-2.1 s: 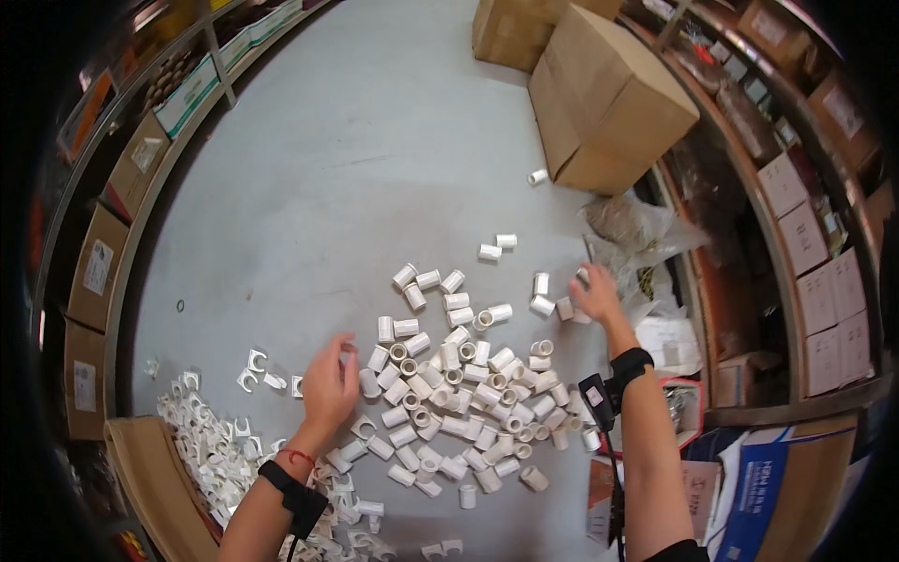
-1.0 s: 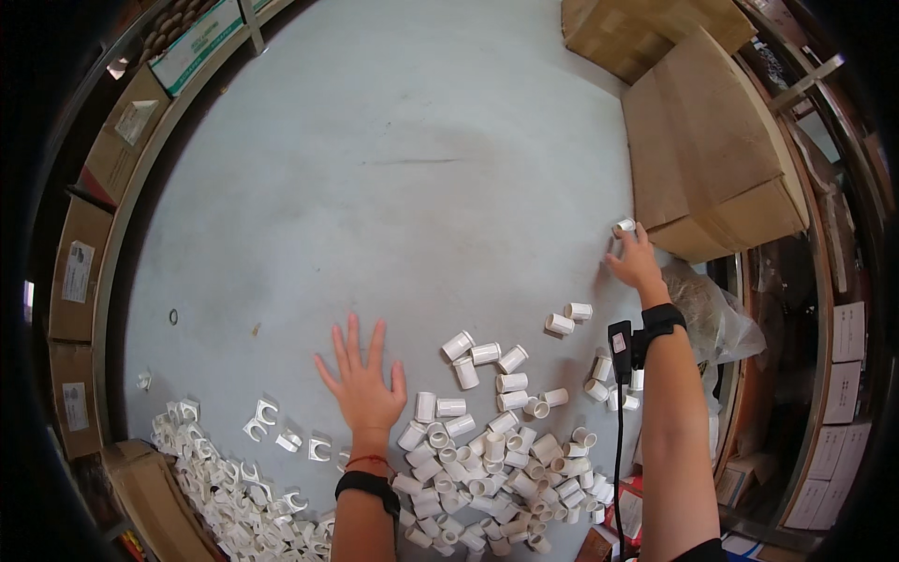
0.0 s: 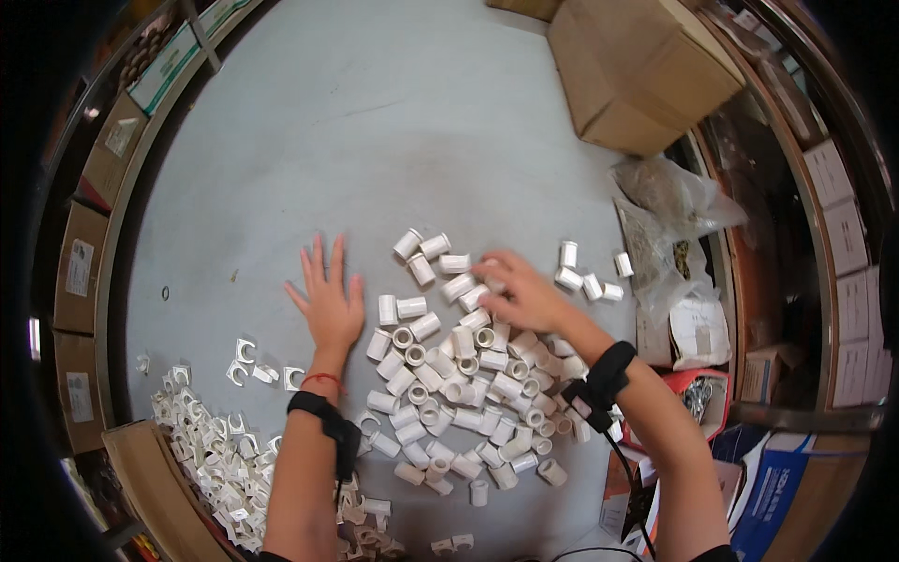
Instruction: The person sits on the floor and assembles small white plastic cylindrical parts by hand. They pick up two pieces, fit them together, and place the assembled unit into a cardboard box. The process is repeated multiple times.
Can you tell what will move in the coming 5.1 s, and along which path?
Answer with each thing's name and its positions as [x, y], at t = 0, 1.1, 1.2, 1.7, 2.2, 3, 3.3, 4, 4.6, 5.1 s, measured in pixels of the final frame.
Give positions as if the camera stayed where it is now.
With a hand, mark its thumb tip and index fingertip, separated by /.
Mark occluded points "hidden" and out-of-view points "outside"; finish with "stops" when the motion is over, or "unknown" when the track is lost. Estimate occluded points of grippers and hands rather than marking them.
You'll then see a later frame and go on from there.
pile of white plastic pipe fittings: [466, 393] [466, 403] [466, 404] [469, 413] [461, 420] [466, 437] [458, 430] [466, 435] [483, 467] [465, 476]
left hand: [356, 279]/[341, 239] [435, 304]/[443, 274] [434, 304]/[443, 274] [427, 400]/[439, 367] [357, 329]/[339, 295] [424, 428]/[435, 390] [408, 412]/[414, 373] [420, 406]/[422, 359] [415, 461]/[425, 421] [396, 459]/[399, 416]
right hand: [486, 303]/[476, 273] [551, 261]/[568, 235] [552, 262]/[563, 233] [480, 364]/[462, 339] [581, 286]/[604, 254] [467, 396]/[449, 362] [449, 292]/[448, 258] [444, 391]/[444, 361] [527, 365]/[533, 333] [514, 441]/[511, 403]

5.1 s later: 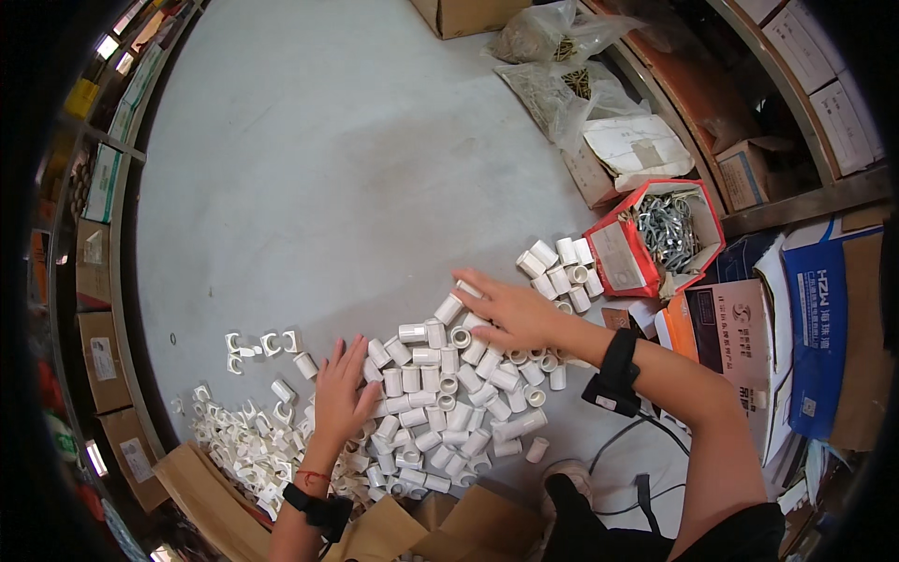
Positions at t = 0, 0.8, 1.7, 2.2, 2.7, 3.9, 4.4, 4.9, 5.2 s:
pile of white plastic pipe fittings: [457, 386] [455, 388] [450, 404] [451, 408] outside stops
white plastic pipe fitting: hidden hidden [519, 295] [514, 292] [526, 289] [558, 368] [591, 424] outside hidden
white plastic pipe fitting: hidden hidden hidden [347, 359] [330, 360] [282, 372] [284, 368] hidden hidden
left hand: [375, 385]/[362, 342] [374, 395]/[362, 354] [340, 362]/[334, 332] [357, 385]/[357, 358] [335, 370]/[327, 350] [292, 393]/[269, 376] [293, 369]/[274, 373] unknown
right hand: [480, 330]/[461, 291] [536, 316]/[531, 281] [549, 351]/[544, 323] [535, 309]/[520, 283] [539, 293]/[523, 280] [551, 420]/[549, 390] [588, 452]/[582, 419] outside unknown

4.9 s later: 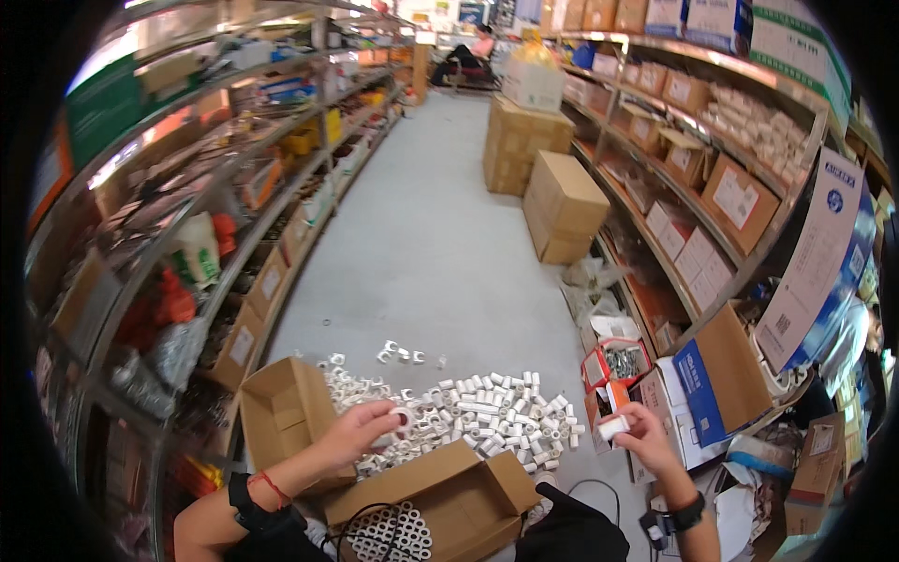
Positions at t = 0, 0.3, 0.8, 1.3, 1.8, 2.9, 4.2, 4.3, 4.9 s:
white plastic pipe fitting: [612, 427] outside outside outside outside hidden hidden hidden hidden
white plastic pipe fitting: [400, 419] [418, 523] [332, 545] [321, 520] [312, 513] [264, 510] [348, 501] [355, 512] [377, 536]
white plastic pipe fitting: hidden [395, 552] outside [323, 556] [319, 552] [282, 552] [347, 534] [354, 547] outside
left hand: [395, 416]/[402, 427] [377, 514]/[434, 521] [300, 540]/[360, 555] [291, 517]/[335, 513] [284, 509]/[330, 509] [238, 507]/[285, 509] [329, 495]/[359, 496] [334, 506]/[367, 510] [347, 524]/[389, 533]
right hand: [610, 437]/[612, 416] outside/[586, 554] outside outside outside [445, 537]/[449, 526] [392, 494]/[384, 480] [393, 521]/[380, 498] [381, 555]/[368, 527]

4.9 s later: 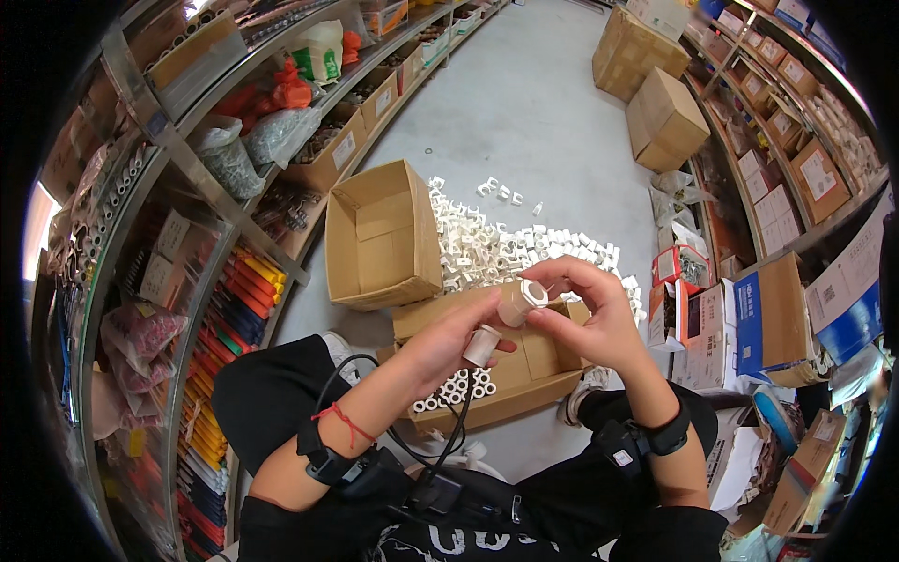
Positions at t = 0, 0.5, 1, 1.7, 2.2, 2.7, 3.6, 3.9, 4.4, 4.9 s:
white plastic pipe fitting: [523, 301] [498, 293] [497, 289] [462, 279] [462, 279] [458, 314] [471, 308] [499, 333] [560, 295] [525, 325]
white plastic pipe fitting: [480, 346] [475, 333] [475, 336] [510, 293] [505, 293] [522, 334] [520, 336] [515, 380] [610, 307] [579, 328]
left hand: [491, 285]/[520, 313] [476, 278]/[506, 297] [472, 278]/[505, 289] [473, 279]/[491, 292] [472, 282]/[489, 283] [472, 345]/[510, 301] [497, 341]/[510, 304] [509, 370]/[509, 363] [463, 274]/[479, 306] [423, 258]/[431, 246]
right hand: [529, 318]/[528, 279] [514, 317]/[520, 283] [492, 338]/[490, 319] [530, 313]/[538, 301] [513, 320]/[519, 309] [525, 356]/[543, 342] [529, 365]/[552, 340] [514, 389]/[516, 291] [656, 287]/[524, 287] [624, 307]/[491, 319]

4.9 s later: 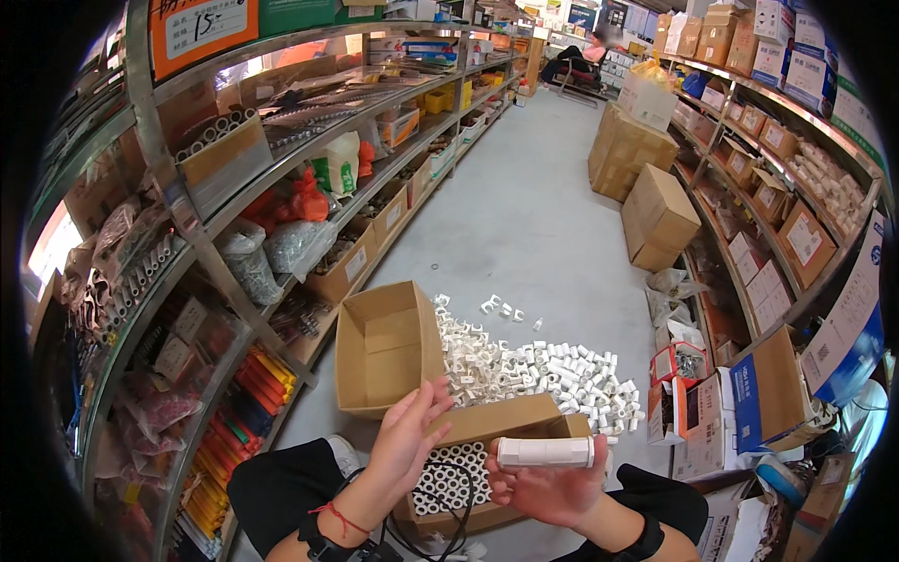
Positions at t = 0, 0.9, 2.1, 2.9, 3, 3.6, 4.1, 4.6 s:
white plastic pipe fitting: [523, 452] hidden hidden hidden hidden [528, 412] [509, 422] [505, 403]
white plastic pipe fitting: [569, 452] hidden hidden hidden hidden [536, 446] [531, 454] [539, 421]
left hand: [434, 391]/[440, 377] [419, 395]/[408, 370] [463, 385]/[449, 361] [479, 379]/[467, 362] [492, 386]/[481, 370] [505, 395]/[517, 405] [491, 390]/[518, 408] [484, 381]/[515, 392]
right hand: [608, 433]/[493, 447] outside outside outside outside/[557, 524] [531, 472]/[526, 388] [536, 474]/[515, 392] [547, 439]/[533, 398]

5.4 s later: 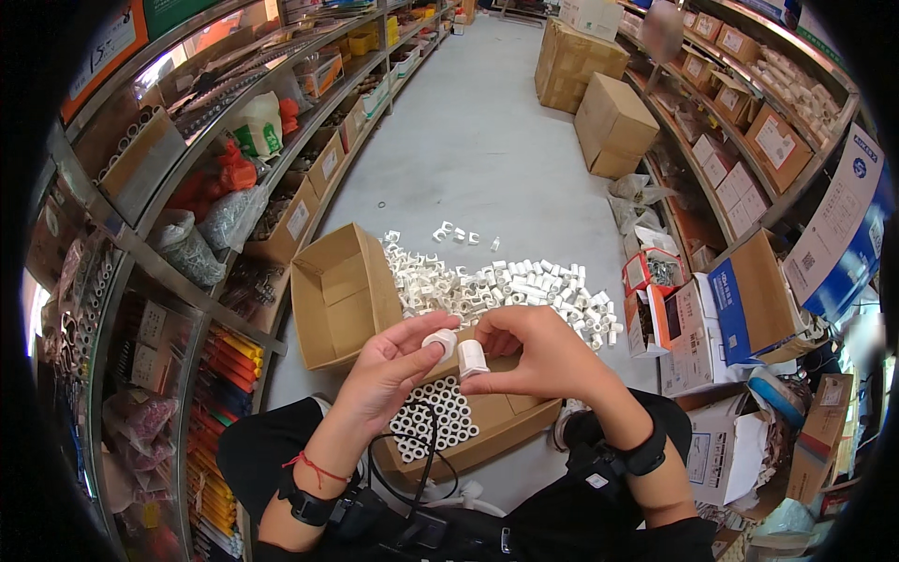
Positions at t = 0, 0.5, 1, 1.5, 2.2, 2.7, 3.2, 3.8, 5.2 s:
white plastic pipe fitting: [440, 344] [449, 354] [454, 357] [457, 354] [456, 355] [453, 354] [452, 357] [432, 342] hidden
white plastic pipe fitting: [472, 360] [480, 343] [483, 356] [488, 354] [493, 346] [480, 348] [477, 346] [445, 335] [492, 383]
left hand: [440, 346]/[447, 316] [453, 356]/[460, 332] [458, 359]/[465, 337] [464, 360]/[467, 334] [471, 370]/[467, 335] [468, 360]/[469, 330] [467, 360]/[464, 331] [447, 341]/[438, 321] [423, 322]/[431, 314]
right hand: [469, 388]/[483, 349] [479, 367]/[488, 343] [479, 379]/[495, 354] [480, 378]/[508, 355] [489, 358]/[510, 346] [475, 350]/[491, 347] [472, 355]/[484, 341] [456, 360]/[457, 341] [494, 383]/[497, 379]

